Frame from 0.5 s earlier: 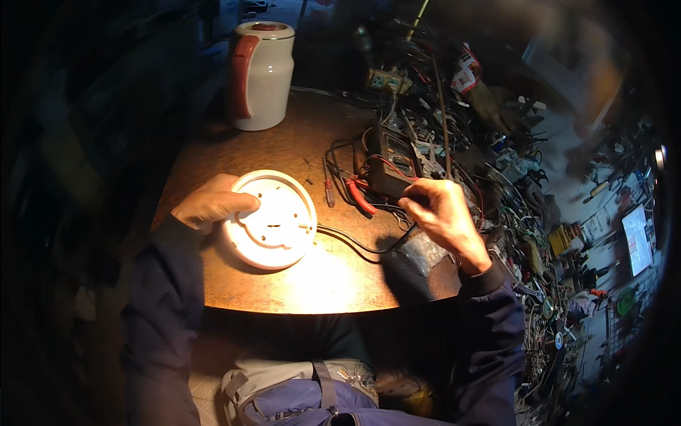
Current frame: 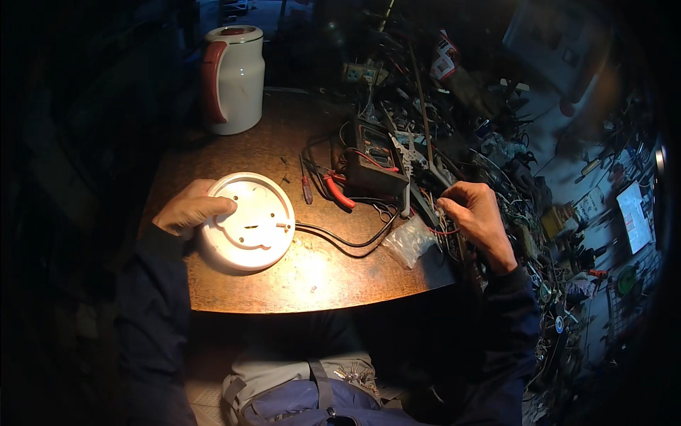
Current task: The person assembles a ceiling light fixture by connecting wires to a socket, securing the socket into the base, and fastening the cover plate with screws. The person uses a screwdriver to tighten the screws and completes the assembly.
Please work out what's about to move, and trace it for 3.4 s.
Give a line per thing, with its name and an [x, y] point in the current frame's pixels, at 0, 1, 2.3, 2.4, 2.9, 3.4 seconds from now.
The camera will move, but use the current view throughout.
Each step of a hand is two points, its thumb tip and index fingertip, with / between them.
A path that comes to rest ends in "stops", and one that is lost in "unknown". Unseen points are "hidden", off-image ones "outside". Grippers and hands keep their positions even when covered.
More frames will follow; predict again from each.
red-handled screwdriver with black shaft: hidden hidden [298, 174] [297, 174] [269, 171] [277, 170]
left hand: [233, 208]/[240, 198] [239, 208]/[243, 202] [244, 210]/[247, 206] stops
right hand: [440, 201]/[441, 198] [380, 193]/[385, 183] [303, 173]/[318, 140] [302, 173]/[317, 140] [267, 171]/[279, 128] [286, 157]/[283, 137]

